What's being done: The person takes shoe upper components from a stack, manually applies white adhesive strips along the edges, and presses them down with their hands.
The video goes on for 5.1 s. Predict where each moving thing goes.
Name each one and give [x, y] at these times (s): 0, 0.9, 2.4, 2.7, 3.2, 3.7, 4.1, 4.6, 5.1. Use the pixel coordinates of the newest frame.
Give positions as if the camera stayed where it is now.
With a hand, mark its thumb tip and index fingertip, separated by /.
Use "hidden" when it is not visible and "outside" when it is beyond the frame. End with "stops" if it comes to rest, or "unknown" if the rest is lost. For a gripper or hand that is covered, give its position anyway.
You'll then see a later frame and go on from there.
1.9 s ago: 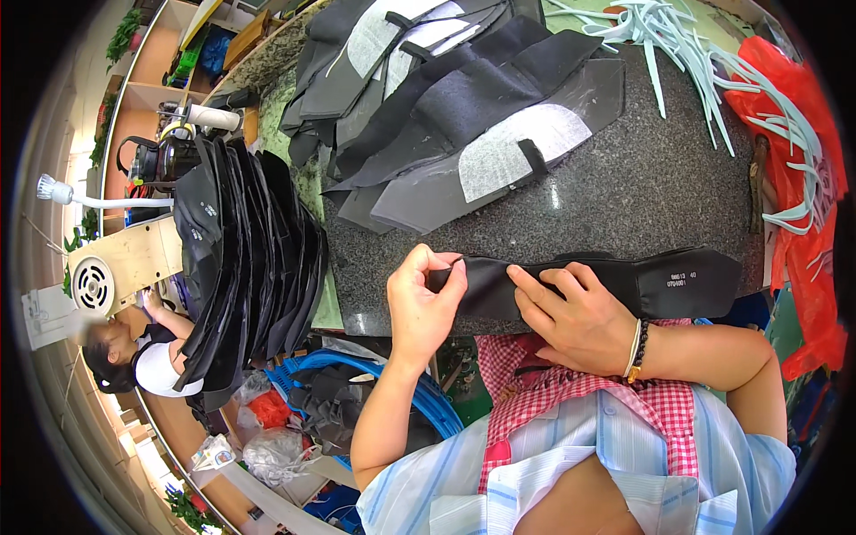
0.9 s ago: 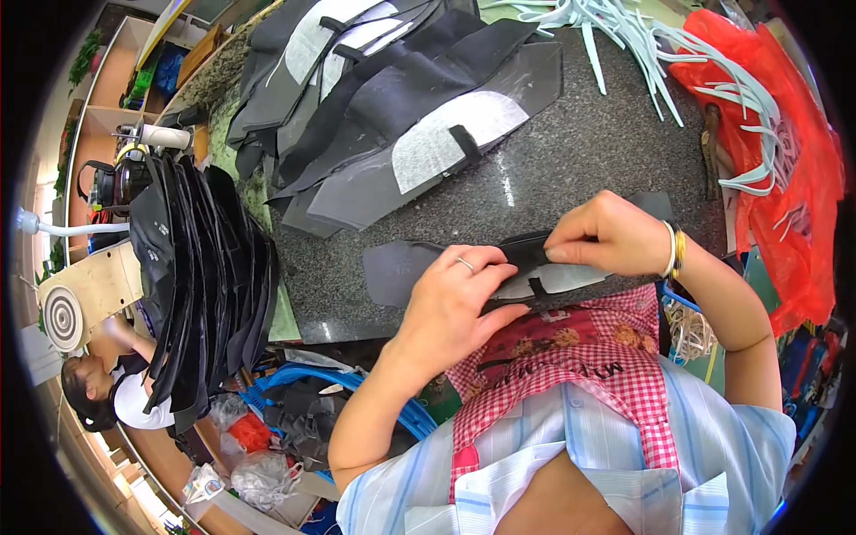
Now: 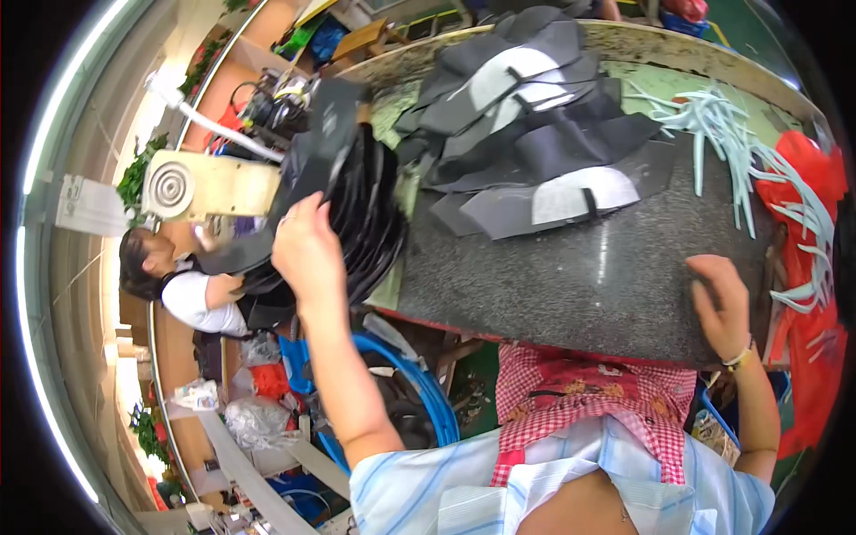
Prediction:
black and grey shoe upper: [559, 170] [616, 285] [606, 306] [607, 305] [608, 303] [601, 306] [610, 317] [600, 320] [612, 311]
white adhesive strip: hidden [686, 165] [603, 315] [611, 314] [604, 312] [551, 300] [561, 310] [559, 310] [566, 299]
left hand: [357, 223]/[347, 216] [597, 339]/[613, 319] [588, 348]/[586, 325] [620, 371]/[618, 328] [613, 355]/[630, 315] [642, 314]/[651, 276] [639, 331]/[657, 306] [640, 331]/[653, 306] [564, 335]/[579, 312]
right hand: [704, 291]/[698, 265] [684, 151]/[694, 153] [624, 317]/[632, 309] [674, 313]/[677, 299] [677, 298]/[695, 268] [677, 334]/[677, 301] [712, 289]/[704, 266] [677, 340]/[668, 292] [614, 339]/[608, 298]

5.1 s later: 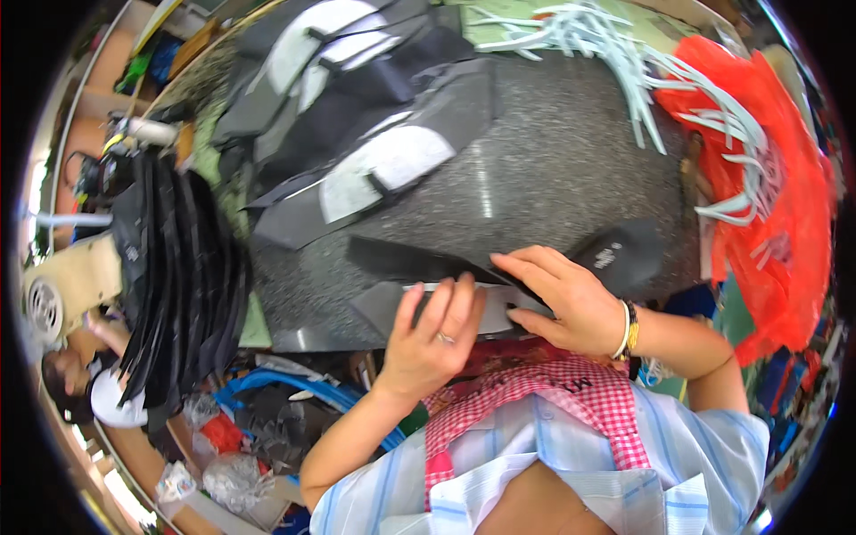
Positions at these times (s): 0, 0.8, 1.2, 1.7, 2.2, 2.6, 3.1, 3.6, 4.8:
black and grey shoe upper: [508, 284] [489, 286] [490, 286] [495, 303] [493, 303] [494, 300] [503, 292] [440, 276] hidden
left hand: [461, 323]/[469, 294] [418, 312]/[421, 284] [423, 316]/[425, 285] [395, 284]/[394, 298] [391, 288]/[378, 299] [404, 312]/[400, 284] [488, 343]/[501, 311] [432, 321]/[444, 295] [518, 222]/[507, 177]
right hand: [521, 315]/[498, 272] [488, 289]/[472, 262] [479, 295]/[461, 265] [484, 343]/[458, 310] [481, 353]/[455, 316] [484, 339]/[443, 300] [564, 357]/[527, 314] [651, 256]/[636, 212] [533, 182]/[517, 168]

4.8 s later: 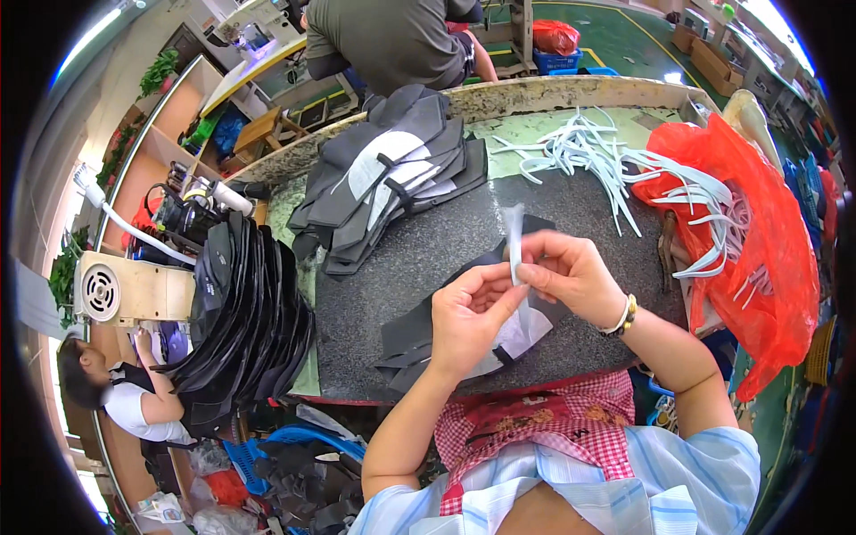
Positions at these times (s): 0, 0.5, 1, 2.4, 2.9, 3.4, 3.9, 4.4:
black and grey shoe upper: [471, 310] [471, 310] [471, 310] [449, 239] [491, 314] [499, 336] stops
white adhesive strip: [516, 261] [537, 279] [528, 232] [477, 208] [525, 198] [562, 342] [510, 348] [504, 348]
white adhesive strip: [519, 274] [535, 294] [460, 242] [483, 218] stops
left hand: [519, 296]/[512, 266] [521, 305]/[523, 285] [403, 255]/[411, 245] [461, 278]/[470, 247] [502, 360]/[500, 336] [493, 380]/[472, 327] [447, 352]/[446, 340] [439, 359]/[437, 355]
right hand: [524, 265]/[516, 258] [540, 303]/[541, 295] [588, 227]/[585, 234] [471, 210]/[465, 185] [485, 174]/[484, 180] [571, 308]/[520, 356] [528, 351]/[517, 330] [525, 350]/[530, 339]

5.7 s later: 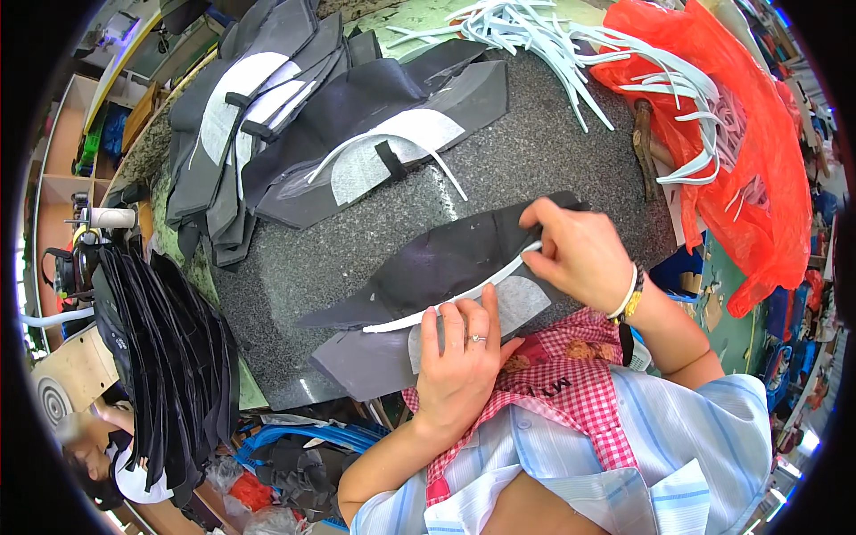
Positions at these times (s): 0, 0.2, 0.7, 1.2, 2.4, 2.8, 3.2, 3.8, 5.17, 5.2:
black and grey shoe upper: [455, 288] [452, 286] [447, 299] [453, 312] [454, 314] [439, 321] [449, 329] [449, 332] [436, 331] [435, 332]
white adhesive strip: [457, 300] [451, 295] [399, 313] [390, 340] [382, 317] [396, 329] hidden hidden hidden hidden
left hand: [509, 343]/[487, 289] [487, 342]/[483, 292] [494, 264]/[481, 235] [500, 315]/[508, 282] [429, 361]/[436, 332] [414, 369]/[386, 334] [419, 374]/[390, 347] [348, 336]/[329, 345] [520, 338]/[508, 306] [529, 327]/[520, 296]
right hand: [530, 252]/[535, 220] [533, 252]/[542, 214] [560, 309]/[543, 274] [564, 285]/[551, 248] [490, 339]/[458, 313] [431, 330]/[409, 312] [450, 364]/[414, 345] [455, 389]/[416, 356] [578, 313]/[545, 281] [576, 310]/[544, 282]

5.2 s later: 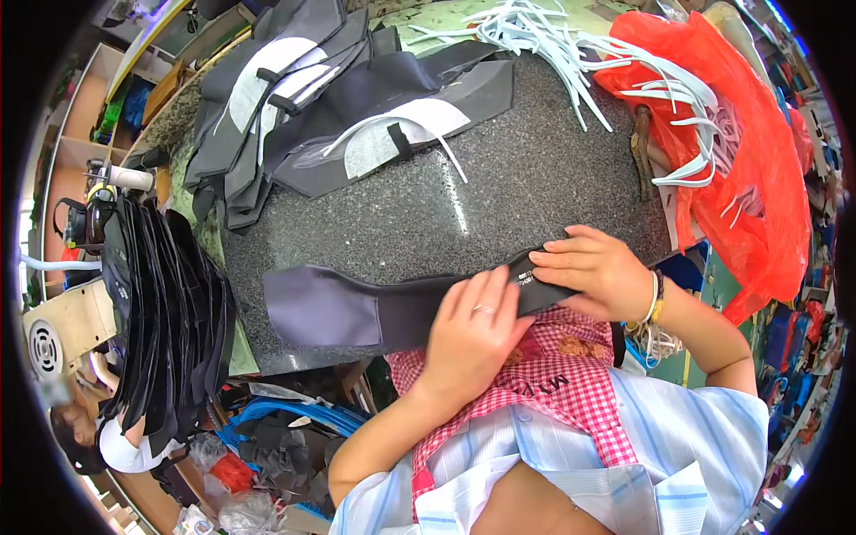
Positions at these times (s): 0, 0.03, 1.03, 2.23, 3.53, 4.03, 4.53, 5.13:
black and grey shoe upper: [388, 115] [388, 115] [388, 115] [388, 115] [419, 167] [415, 162] [449, 246] [449, 246]
white adhesive strip: [407, 119] [407, 119] [407, 119] [407, 119] [574, 210] [540, 241] [491, 272] [460, 260]
left hand: [510, 325]/[500, 291] [519, 315]/[513, 282] [499, 270]/[497, 257] [440, 347]/[446, 323] [453, 228]/[450, 199] [445, 214]/[445, 182] [414, 304]/[405, 297] [402, 296]/[396, 292]
right hand: [569, 308]/[539, 271] [567, 304]/[537, 272] [545, 313]/[523, 269] [565, 315]/[535, 270] [571, 182]/[553, 184] [555, 189]/[536, 199] [511, 264]/[498, 260] [476, 253]/[483, 238]

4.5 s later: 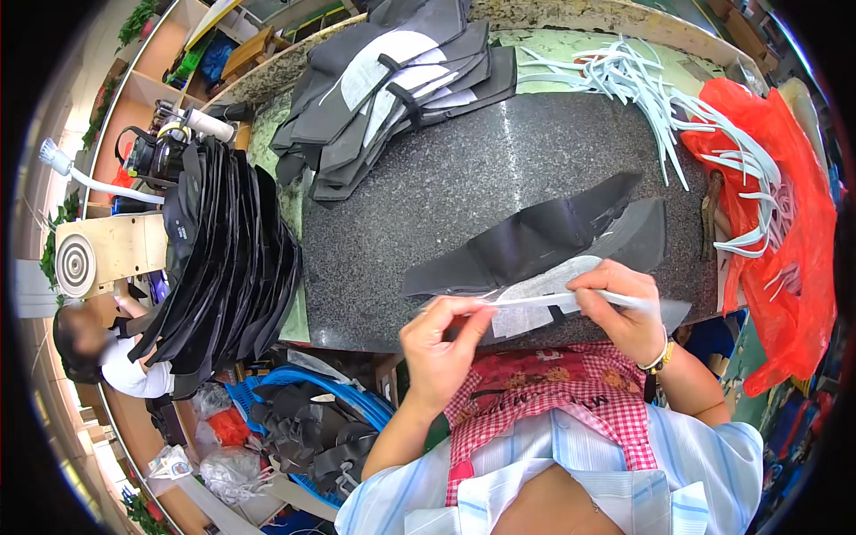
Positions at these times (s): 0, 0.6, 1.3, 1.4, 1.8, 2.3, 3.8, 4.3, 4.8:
black and grey shoe upper: [535, 263] [535, 263] [537, 261] [531, 259] [530, 260] [531, 283] [528, 277] stops
white adhesive strip: [568, 296] [537, 279] [540, 278] [536, 275] [479, 276] [476, 285] [477, 276] stops
left hand: [488, 310]/[482, 303] [474, 301]/[471, 295] [550, 320]/[558, 270] [542, 318]/[553, 271] [566, 264]/[568, 201] [573, 293]/[588, 262] [484, 320]/[474, 288] [445, 295]/[450, 267] [448, 293]/[455, 265]
right hand: [588, 292]/[576, 287] [553, 276]/[562, 263] [599, 243]/[608, 223] [601, 243]/[618, 212] [625, 267]/[620, 242] [648, 238]/[636, 225] [509, 279]/[501, 257] stops

